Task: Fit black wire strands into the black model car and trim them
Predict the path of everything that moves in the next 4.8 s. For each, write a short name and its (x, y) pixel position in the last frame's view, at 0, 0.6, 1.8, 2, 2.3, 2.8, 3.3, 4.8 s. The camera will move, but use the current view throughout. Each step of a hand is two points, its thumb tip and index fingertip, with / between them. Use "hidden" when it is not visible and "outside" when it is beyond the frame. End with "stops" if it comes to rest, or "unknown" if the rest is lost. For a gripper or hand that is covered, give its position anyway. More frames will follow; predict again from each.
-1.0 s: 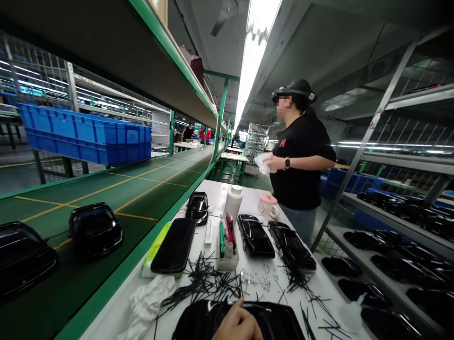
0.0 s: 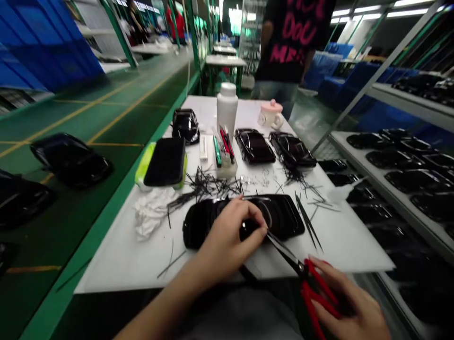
red-handled scissors: (305, 272) (308, 272) (307, 269) (308, 269) (308, 269) (335, 262) (332, 224) (336, 231)
translucent glue bottle: (340, 194) (340, 194) (340, 194) (340, 194) (340, 194) (340, 194) hidden (261, 269)
black wire strand: (267, 230) (268, 228) (269, 227) (269, 227) (270, 227) (270, 227) (257, 226) hidden
left hand: (264, 228)/(262, 231) (262, 225)/(260, 228) (264, 225)/(245, 236) (264, 225)/(245, 235) (264, 225)/(245, 235) (264, 226)/(244, 236) (252, 227)/(245, 233) (246, 227)/(248, 239)
right hand: (313, 295)/(310, 268) (315, 291)/(312, 263) (314, 289)/(313, 261) (313, 288)/(312, 261) (313, 292)/(311, 262) (342, 284)/(343, 256) (344, 220)/(346, 212) (273, 254)/(268, 255)

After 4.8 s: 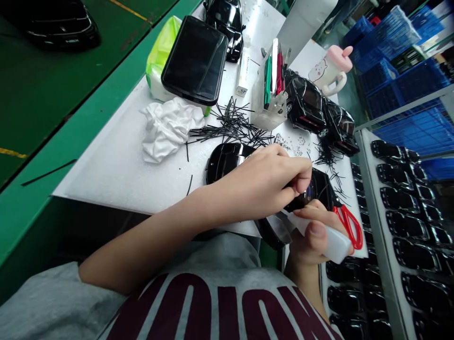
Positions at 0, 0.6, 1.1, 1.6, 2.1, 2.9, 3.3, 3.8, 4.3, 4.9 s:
black tweezers: (335, 199) (335, 199) (335, 199) (335, 199) (335, 199) (335, 199) (344, 187) (443, 229) (433, 234) (343, 240)
translucent glue bottle: (323, 236) (323, 236) (323, 236) (323, 236) (356, 251) (363, 192) stops
black wire strand: hidden hidden hidden hidden hidden (320, 199) (319, 197) (317, 200) (310, 208) (276, 207)
left hand: (286, 186)/(299, 200) (287, 185)/(298, 198) (288, 184)/(297, 197) (290, 187)/(298, 196) (291, 190)/(295, 194) (304, 195)/(316, 200) (306, 193)/(314, 205) (304, 195)/(316, 203) (302, 194)/(314, 203) (238, 159)/(242, 159)
right hand: (309, 221)/(293, 218) (313, 221)/(295, 220) (312, 221)/(294, 219) (312, 221)/(294, 218) (342, 235)/(309, 222) (364, 192)/(370, 192) (329, 205)/(330, 211) (346, 220)/(366, 217) (337, 223)/(357, 222) (289, 230)/(304, 227)

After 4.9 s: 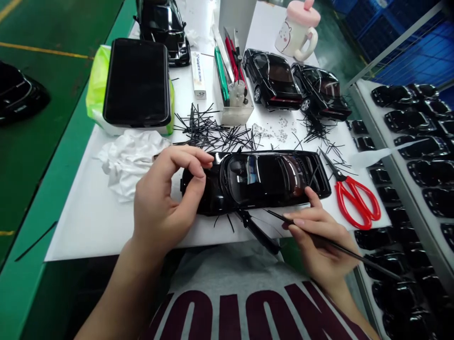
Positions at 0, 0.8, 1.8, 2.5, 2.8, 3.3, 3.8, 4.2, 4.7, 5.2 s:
black tweezers: (330, 243) (304, 244) (309, 240) (315, 235) (317, 226) (324, 227) (342, 232) (335, 172) (326, 174) (326, 174)
thin metal pick: hidden hidden hidden hidden hidden hidden hidden hidden (238, 91) outside
left hand: (206, 176)/(204, 180) (202, 179)/(207, 187) (200, 178)/(205, 187) (203, 181)/(208, 189) (203, 181)/(208, 187) (204, 180)/(209, 188) (201, 179)/(208, 187) (197, 179)/(202, 188) (187, 180)/(195, 190) (191, 181)/(201, 191)
right hand: (286, 228)/(295, 227) (284, 223)/(287, 224) (287, 221)/(291, 219) (285, 215)/(286, 219) (284, 212)/(283, 217) (288, 212)/(290, 218) (297, 214)/(303, 216) (327, 181)/(340, 191) (232, 80)/(239, 84) outside/(356, 10)

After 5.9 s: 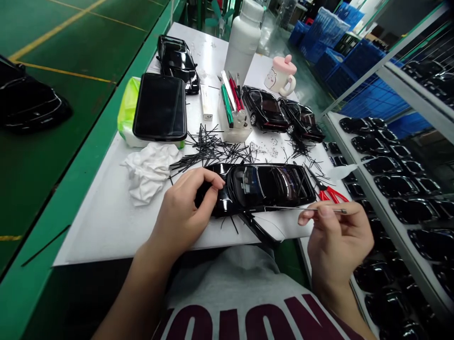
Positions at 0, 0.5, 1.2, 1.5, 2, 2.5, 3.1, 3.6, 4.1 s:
thin metal pick: (312, 209) (306, 210) (301, 209) (301, 209) (301, 209) (312, 215) (276, 98) hidden hidden
left hand: (212, 186)/(218, 192) (212, 187)/(219, 192) (212, 187)/(219, 192) (212, 186)/(218, 191) (213, 186)/(218, 191) (213, 186)/(219, 191) (226, 199)/(224, 194) (248, 224)/(243, 180) (233, 214)/(237, 174)
right hand: (318, 205)/(325, 218) (310, 208)/(316, 220) (307, 208)/(312, 219) (307, 210)/(311, 219) (305, 210)/(311, 220) (318, 213)/(326, 223) (276, 89)/(282, 100) (316, 135)/(315, 114) (305, 177)/(294, 176)

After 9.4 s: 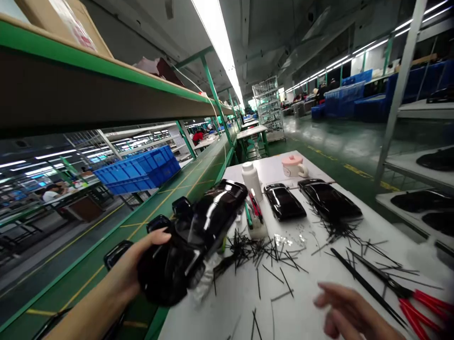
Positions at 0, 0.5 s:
black model car: (226, 212) (307, 301)

